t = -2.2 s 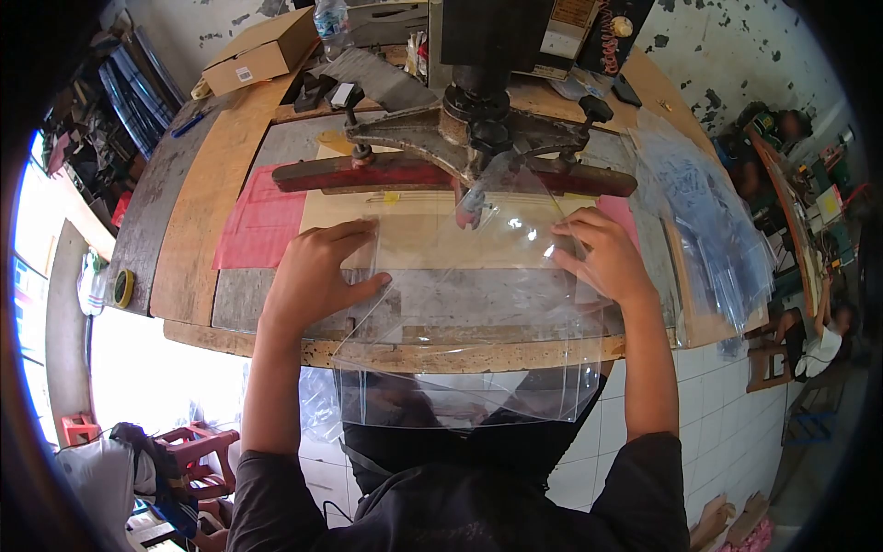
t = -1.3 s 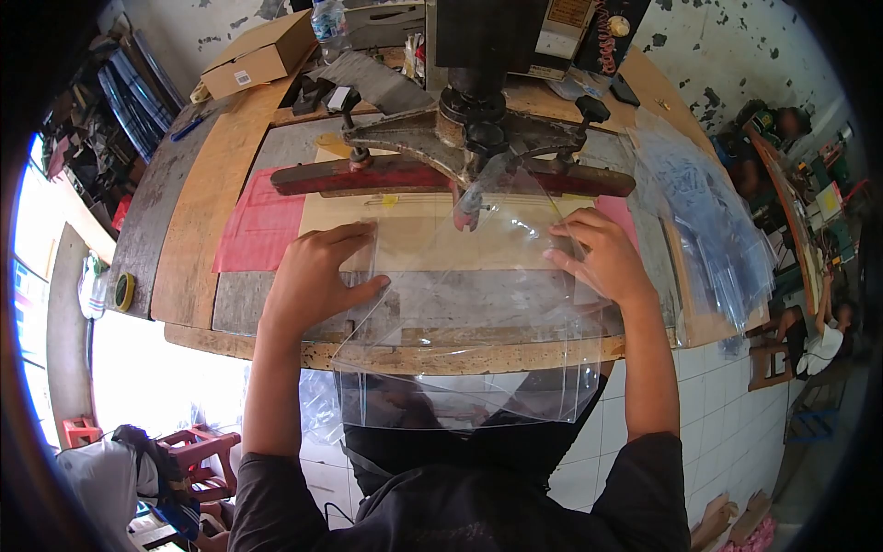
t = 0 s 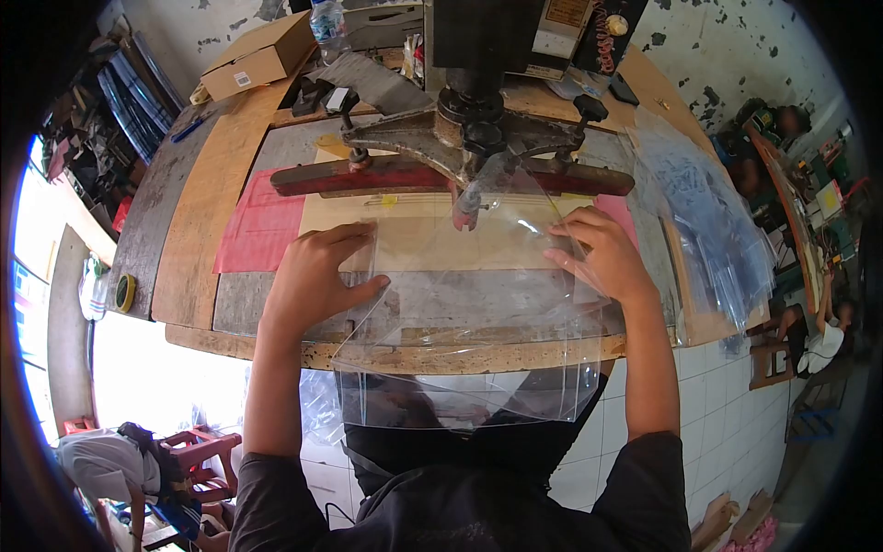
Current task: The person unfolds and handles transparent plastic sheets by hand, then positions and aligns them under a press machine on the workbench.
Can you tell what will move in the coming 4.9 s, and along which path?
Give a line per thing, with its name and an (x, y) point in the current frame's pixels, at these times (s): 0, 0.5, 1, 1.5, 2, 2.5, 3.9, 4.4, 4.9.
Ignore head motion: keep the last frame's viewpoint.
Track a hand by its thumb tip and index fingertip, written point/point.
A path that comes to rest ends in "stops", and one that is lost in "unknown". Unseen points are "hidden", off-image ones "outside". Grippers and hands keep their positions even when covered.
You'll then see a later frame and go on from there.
left hand: (376, 279)/(365, 241) (375, 275)/(366, 240) (376, 274)/(367, 240) (377, 275)/(368, 239) (376, 276)/(369, 240) (374, 269)/(371, 240) (398, 283)/(381, 239) (370, 270)/(396, 234) (366, 272)/(394, 239)
right hand: (556, 254)/(557, 233) (555, 259)/(557, 233) (553, 260)/(556, 232) (551, 261)/(557, 233) (552, 262)/(557, 233) (549, 278)/(558, 233) (560, 279)/(556, 236) stops

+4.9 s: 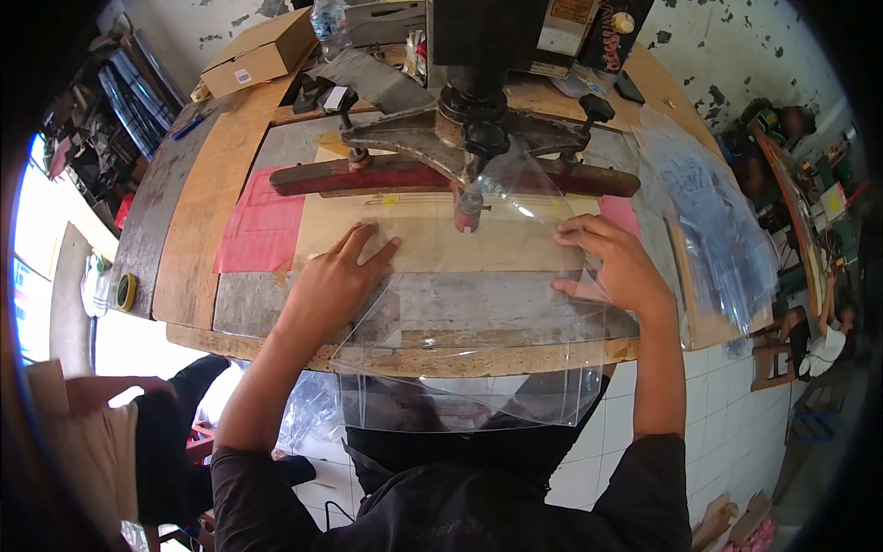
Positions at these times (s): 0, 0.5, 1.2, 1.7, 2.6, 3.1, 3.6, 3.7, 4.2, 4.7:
transparent plastic sheet: (473, 309) (470, 307) (459, 306) (457, 304) (457, 299) (459, 294) (479, 291) (480, 292) (483, 289) (489, 292)
left hand: (367, 273)/(395, 239) (374, 275)/(384, 246) (372, 278)/(383, 243) (372, 278)/(381, 239) (377, 264)/(384, 228) (377, 257)/(387, 224) stops
right hand: (562, 287)/(564, 243) (559, 286)/(560, 240) (562, 288)/(558, 237) (564, 288)/(556, 236) (565, 279)/(558, 227) (564, 269)/(560, 220) stops

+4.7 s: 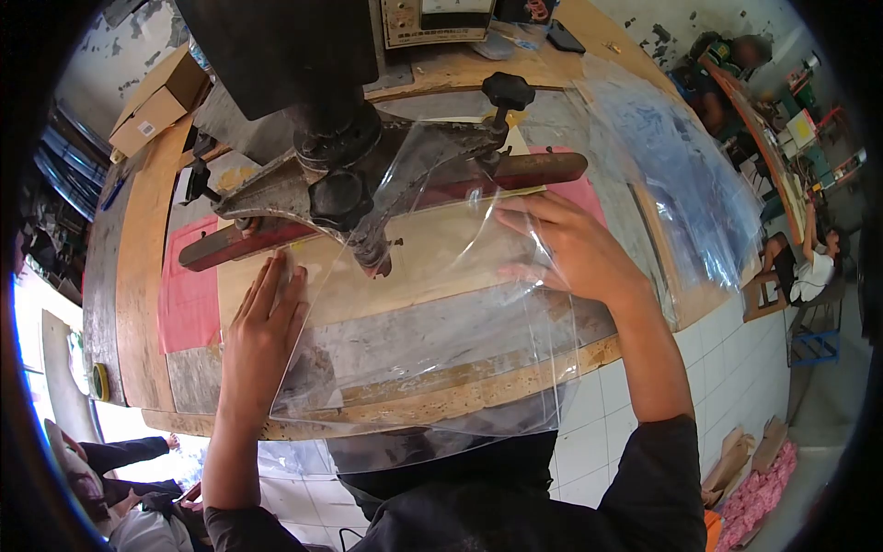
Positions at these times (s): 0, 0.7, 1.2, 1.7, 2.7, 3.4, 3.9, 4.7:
transparent plastic sheet: (425, 328) (420, 323) (420, 324) (420, 337) (418, 330) (411, 338) (410, 337) (408, 329)
left hand: (298, 305)/(298, 272) (297, 306)/(296, 273) (292, 316)/(289, 273) (293, 328)/(284, 278) (296, 331)/(288, 276) (303, 326)/(288, 276) stops
right hand: (511, 273)/(501, 215) (508, 276)/(503, 217) (546, 238)/(530, 204) (493, 348)/(483, 315) (489, 298)/(497, 226) (489, 296)/(493, 226) (492, 295)/(485, 226) (495, 292)/(487, 230)

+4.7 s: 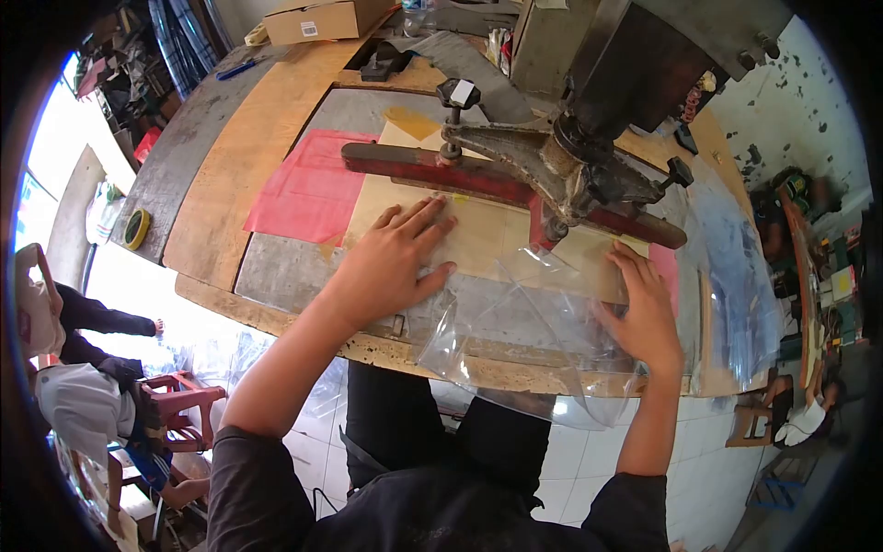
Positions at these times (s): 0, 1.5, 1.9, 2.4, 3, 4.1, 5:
transparent plastic sheet: (527, 306) (544, 328) (542, 321) stops
left hand: (445, 264)/(449, 218) (376, 294)/(383, 276) (373, 296)/(380, 283) (372, 294)/(377, 282) (364, 291)/(366, 286) (362, 290)/(360, 293) unknown
right hand: (599, 305)/(614, 256) (671, 334)/(666, 323) (675, 333)/(666, 329) stops

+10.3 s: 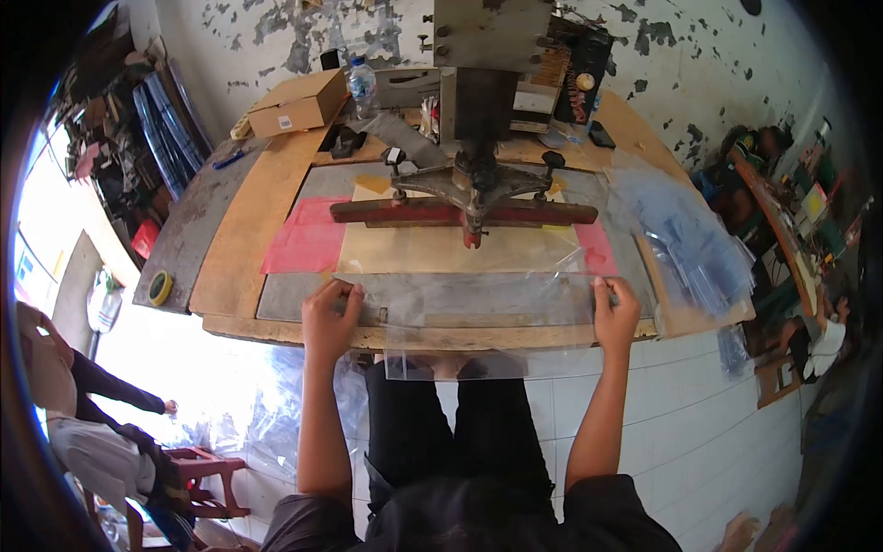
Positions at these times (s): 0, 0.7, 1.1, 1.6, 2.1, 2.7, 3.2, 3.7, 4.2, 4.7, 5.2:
transparent plastic sheet: (486, 297) (486, 297) (486, 297) (486, 295) (504, 318) (493, 334) (489, 330) (487, 326) stops
left hand: (358, 288)/(352, 296) (356, 288)/(351, 295) (358, 291)/(352, 297) (359, 290)/(353, 296) (372, 288)/(365, 277) (394, 274)/(393, 270) (394, 275)/(393, 269) (391, 274)/(400, 281) (387, 271)/(398, 294) (385, 265)/(396, 282) (386, 271)/(399, 290)
right hand: (599, 281)/(600, 286) (592, 278)/(593, 278) (593, 259)/(586, 259) (571, 234)/(562, 236) (610, 272)/(601, 248) (596, 288)/(592, 272) (601, 288)/(599, 274) stops

